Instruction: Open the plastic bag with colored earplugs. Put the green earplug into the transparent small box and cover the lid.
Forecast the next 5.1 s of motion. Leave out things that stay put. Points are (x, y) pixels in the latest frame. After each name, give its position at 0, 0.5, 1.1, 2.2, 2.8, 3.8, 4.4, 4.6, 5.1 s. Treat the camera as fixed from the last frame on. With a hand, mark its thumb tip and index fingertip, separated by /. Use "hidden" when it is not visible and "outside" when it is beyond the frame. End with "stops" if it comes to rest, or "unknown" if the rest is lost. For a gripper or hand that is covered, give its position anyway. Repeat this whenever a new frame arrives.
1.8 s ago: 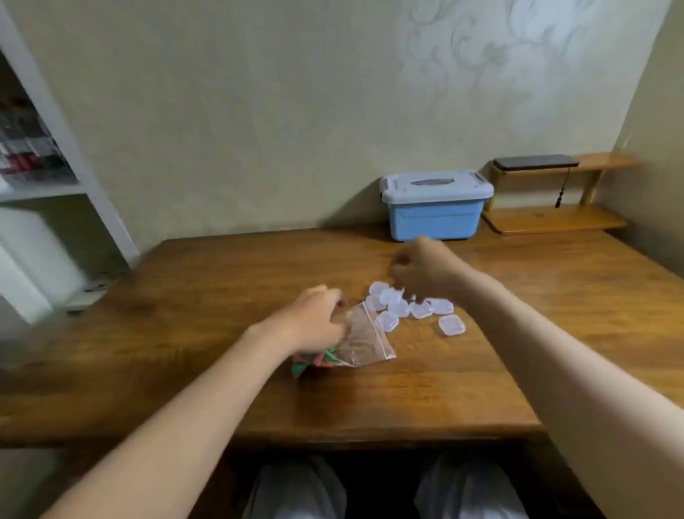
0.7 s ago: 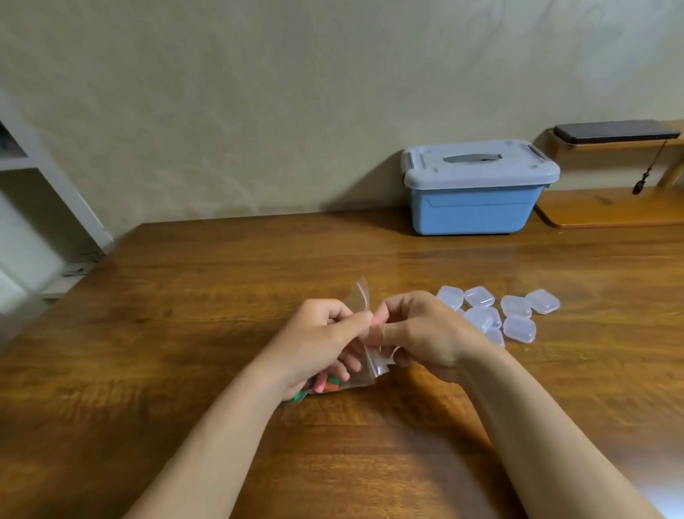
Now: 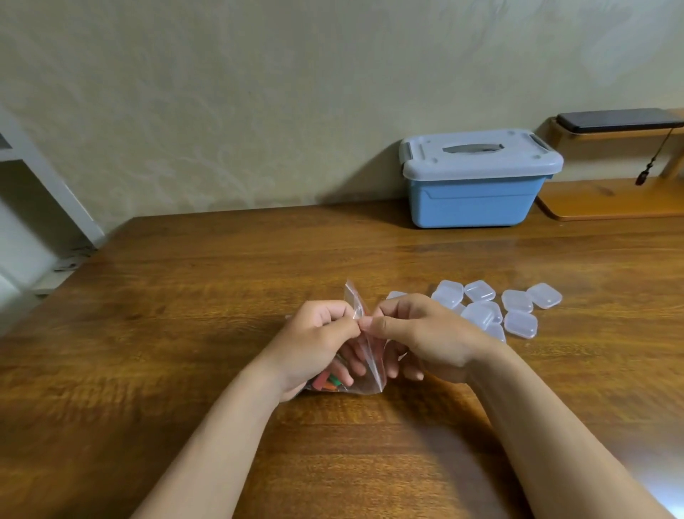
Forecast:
clear zip bag of colored earplugs: (353, 358) (338, 337) (359, 334) (328, 307) (334, 300) (296, 294) stops
small transparent hinged box: hidden (391, 348) (391, 348) (391, 348) (395, 352) (376, 290) (366, 294) (354, 291) (287, 293)
left hand: (363, 323)/(364, 342) (317, 313)/(315, 330) (345, 379)/(341, 280) (313, 332)/(310, 272) (343, 329)/(329, 277) (376, 302)/(371, 290) (337, 276)/(348, 267) (326, 266)/(329, 255) (284, 267)/(289, 258)
right hand: (357, 320)/(370, 342) (396, 319)/(404, 333) (396, 308)/(416, 315) (400, 322)/(393, 320) (387, 353)/(381, 340) (387, 299)/(380, 281) (377, 302)/(370, 280) (370, 305)/(369, 285) (379, 299)/(363, 278)

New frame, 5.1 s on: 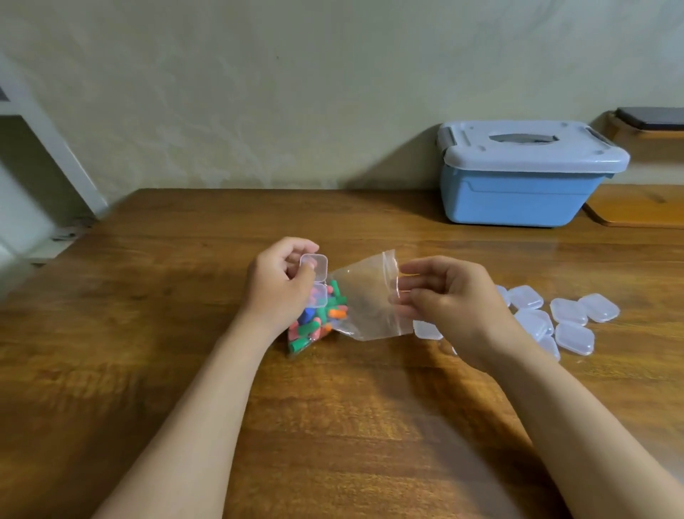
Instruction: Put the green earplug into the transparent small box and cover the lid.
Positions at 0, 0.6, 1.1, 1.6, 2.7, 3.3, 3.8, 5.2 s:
clear zip bag of colored earplugs: (347, 303) (359, 346) (356, 353) (352, 355) (356, 363) (374, 342) (418, 337) (414, 361)
small transparent hinged box: (313, 284) (341, 298) (341, 297) (340, 295) (349, 296) (341, 293) (394, 303) (412, 303)
pair of green foam earplugs: hidden hidden hidden hidden hidden (411, 337) (463, 281) (425, 316)
left hand: (311, 255)/(317, 245) (338, 268)/(347, 258) (336, 267)/(342, 251) (331, 266)/(336, 251) (339, 268)/(349, 256) (333, 267)/(343, 257) (381, 277)/(393, 253) (406, 311)/(408, 263)
right hand: (417, 299)/(401, 274) (380, 296)/(378, 340) (386, 348)/(386, 354) (364, 341)/(372, 353) (359, 360)/(376, 365) (417, 344)/(425, 346) (463, 292)/(461, 283) (422, 323)/(417, 315)

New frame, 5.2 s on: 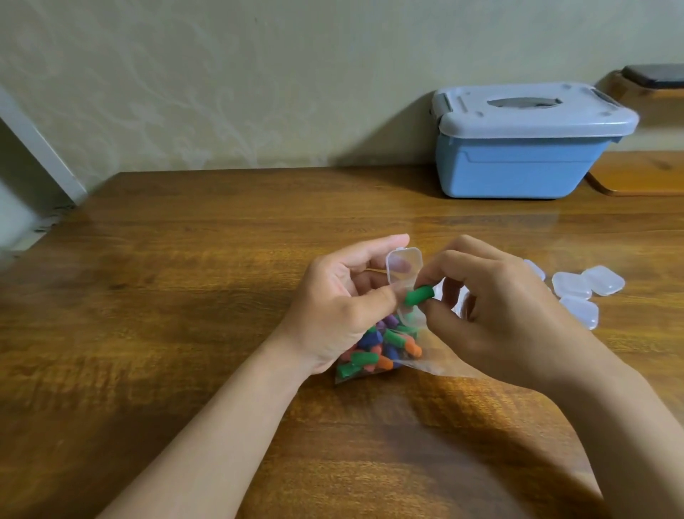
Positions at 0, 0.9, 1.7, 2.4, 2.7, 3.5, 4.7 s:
clear zip bag of colored earplugs: (401, 345) (401, 345) (401, 345) (401, 345) (401, 345) (401, 345) (416, 332)
small transparent hinged box: (406, 281) (394, 276) (401, 279) (415, 279) (415, 282) (419, 277) (439, 258)
pair of green foam earplugs: (420, 294) (402, 291) (405, 291) (415, 280) (415, 283) (422, 278) (442, 259)
left hand: (400, 290)/(401, 239) (386, 287)/(388, 230) (391, 286)/(397, 245) (405, 291)/(418, 254) (401, 289)/(417, 254) (399, 292)/(413, 241) (386, 318)/(399, 303)
right hand: (417, 302)/(411, 294) (419, 296)/(408, 292) (423, 292)/(420, 240) (421, 296)/(412, 266) (421, 299)/(417, 278) (423, 291)/(418, 270) (465, 257)/(441, 248)

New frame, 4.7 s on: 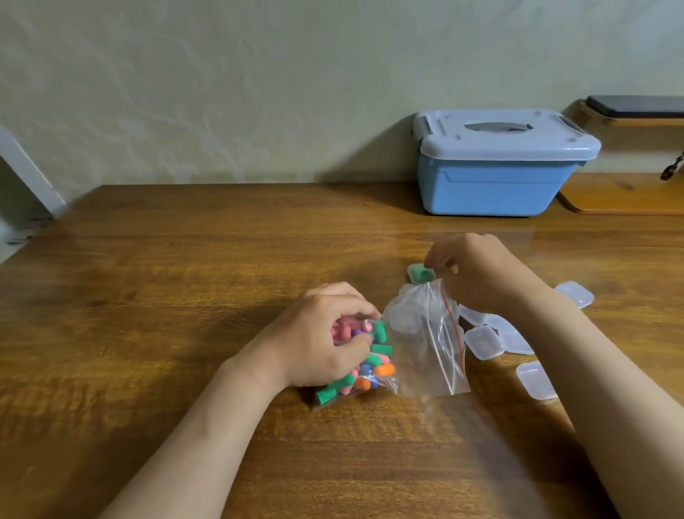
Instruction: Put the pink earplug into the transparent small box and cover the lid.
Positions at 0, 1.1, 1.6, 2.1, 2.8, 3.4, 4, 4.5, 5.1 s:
clear zip bag of colored earplugs: (398, 348) (380, 335) (379, 342) (379, 342) (379, 342) (379, 342) (379, 342) (373, 344) (366, 352)
small transparent hinged box: hidden (449, 275) (404, 286) (400, 291) (388, 288) (335, 282) (343, 290) stops
left hand: (369, 333)/(383, 318) (356, 309)/(365, 295) (389, 297)/(376, 257) (390, 301)/(384, 281) (355, 271)/(363, 257) (322, 270)/(343, 244) (328, 276)/(345, 247) stops
right hand: (445, 273)/(423, 264) (439, 282)/(432, 255) (425, 283)/(395, 262) (404, 292)/(398, 277) (404, 321)/(373, 256) (437, 275)/(433, 267) (425, 313)/(430, 293) (411, 322)/(405, 340) (374, 328)/(368, 337)

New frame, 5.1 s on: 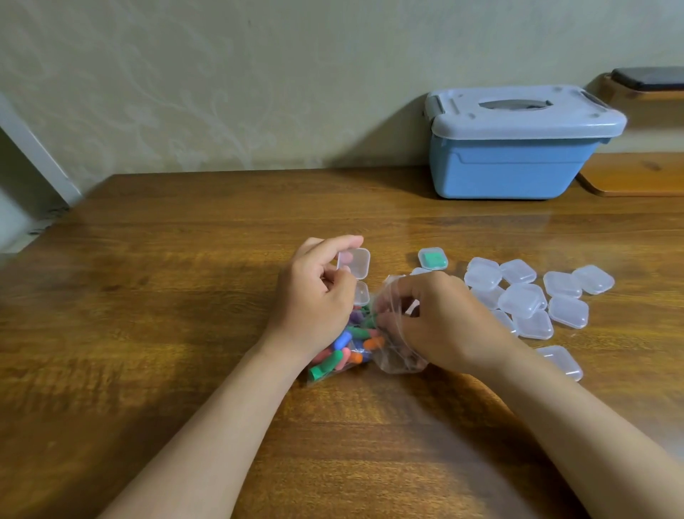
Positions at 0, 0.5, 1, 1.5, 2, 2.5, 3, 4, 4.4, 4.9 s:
clear zip bag of colored earplugs: (374, 334) (366, 334) (367, 334) (386, 316) (395, 324) stops
small transparent hinged box: (355, 277) (356, 280) (357, 282) (356, 282) (371, 277) (386, 279) (382, 275) stops
pair of green foam earplugs: hidden hidden hidden (404, 301) (440, 254) (388, 290) (387, 293) (382, 288) stops
left hand: (339, 264)/(356, 234) (341, 265)/(359, 237) (342, 267)/(359, 240) (339, 265)/(359, 240) (347, 265)/(371, 231) (360, 273)/(386, 236) (369, 272)/(381, 229) (352, 264)/(378, 229) (352, 261)/(378, 227) (358, 279)/(380, 228)
right hand: (383, 312)/(377, 321) (388, 306)/(387, 325) (385, 304)/(382, 322) (423, 302)/(405, 301) (449, 267)/(443, 255) (404, 301)/(386, 290) (403, 304)/(385, 296) (399, 297)/(387, 282) (397, 294)/(380, 276) (406, 288)/(387, 276)

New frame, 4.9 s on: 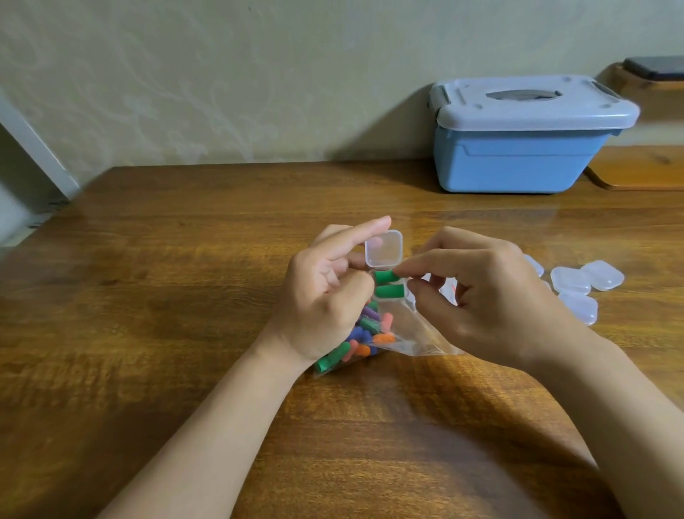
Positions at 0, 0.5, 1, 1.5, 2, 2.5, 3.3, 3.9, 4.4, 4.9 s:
clear zip bag of colored earplugs: (387, 324) (387, 324) (387, 324) (387, 324) (387, 324) (387, 324) (403, 312) (403, 313) stops
small transparent hinged box: (386, 269) (393, 263) (394, 270) (396, 272) (395, 268) (430, 231) (443, 245) stops
small transparent hinged box: (464, 317) (464, 317) (464, 317) (464, 317) (464, 317) (464, 317) (464, 317) (464, 317) (466, 314) (463, 267)
pair of green foam earplugs: (388, 284) (393, 271) (395, 271) (397, 273) (396, 269) (432, 232) (445, 246) stops
left hand: (362, 274)/(385, 221) (395, 290)/(398, 238) (395, 283)/(397, 258) (399, 281)/(401, 259) (394, 278)/(402, 258) (380, 272)/(380, 232) (374, 281)/(385, 272) (371, 274)/(382, 268) (369, 278)/(381, 270) (376, 267)/(380, 264)
right hand: (411, 283)/(392, 271) (420, 281)/(409, 238) (412, 287)/(403, 262) (417, 281)/(405, 264) (412, 285)/(404, 260) (444, 249)/(440, 223) (461, 247)/(457, 233) (471, 286)/(452, 287) (450, 326)/(449, 290) (466, 273)/(461, 259)

